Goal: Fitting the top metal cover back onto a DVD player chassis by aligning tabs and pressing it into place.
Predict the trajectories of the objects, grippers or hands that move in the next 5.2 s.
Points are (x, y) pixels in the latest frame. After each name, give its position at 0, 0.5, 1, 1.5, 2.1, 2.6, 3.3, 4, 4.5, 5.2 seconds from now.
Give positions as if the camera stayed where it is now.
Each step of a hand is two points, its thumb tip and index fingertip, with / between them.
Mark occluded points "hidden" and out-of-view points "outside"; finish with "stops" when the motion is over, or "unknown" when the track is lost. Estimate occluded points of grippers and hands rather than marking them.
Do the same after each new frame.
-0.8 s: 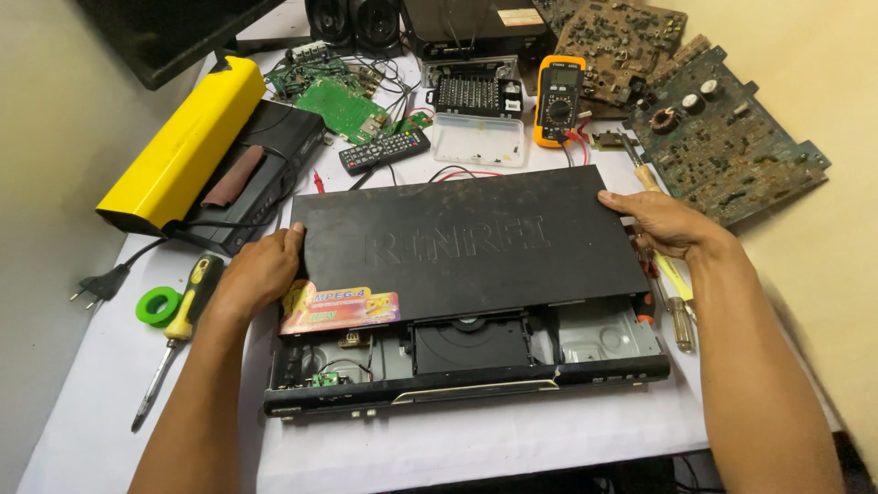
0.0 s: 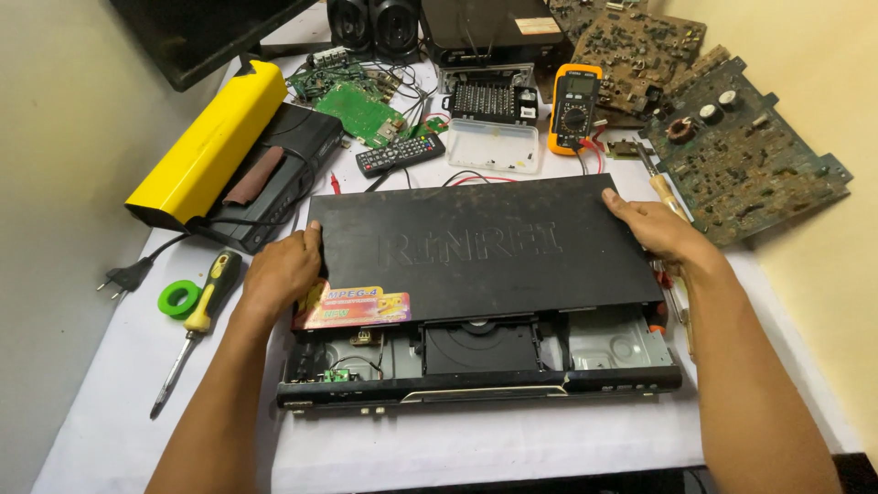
black metal DVD player cover: (469, 250) (473, 251) (475, 251) (465, 253) (489, 276) (484, 279) (479, 289) (482, 289) (479, 287) (476, 283)
DVD player chassis: (476, 346) (476, 346) (476, 346) (476, 346) (476, 346) (476, 346) (476, 346) (476, 346) (476, 346) (482, 401)
left hand: (319, 223)/(310, 252) (318, 222)/(310, 252) (315, 220)/(305, 250) (291, 227)/(287, 267) (311, 252)/(292, 301) (316, 255)/(284, 307) (315, 259)/(295, 302) (319, 263)/(304, 294) (266, 369)/(256, 388) (299, 392)/(293, 354)
right hand: (596, 193)/(604, 223) (610, 194)/(612, 216) (602, 195)/(604, 224) (617, 186)/(616, 202) (632, 205)/(631, 207) (626, 219)/(632, 227) (625, 238)/(643, 233) (620, 241)/(628, 266) (623, 228)/(630, 227) (620, 217)/(622, 218)

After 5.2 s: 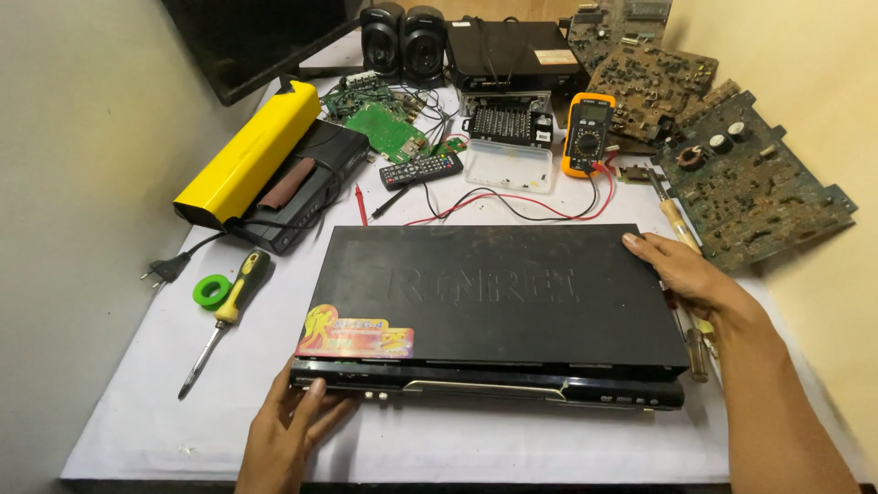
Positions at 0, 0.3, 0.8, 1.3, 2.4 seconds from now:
black metal DVD player cover: (487, 292) (482, 274) (476, 219) (481, 221) (483, 226)
DVD player chassis: (486, 383) (462, 356) (413, 260) (425, 263) (422, 256)
left hand: (316, 382)/(312, 348) (303, 311)/(304, 289) (347, 167)/(325, 161) (371, 159)/(343, 138) (515, 402)/(510, 355)
right hand: (628, 237)/(631, 239) (636, 236)/(630, 241) (611, 254)/(612, 265) (594, 274)/(606, 289) (575, 345)/(555, 306)

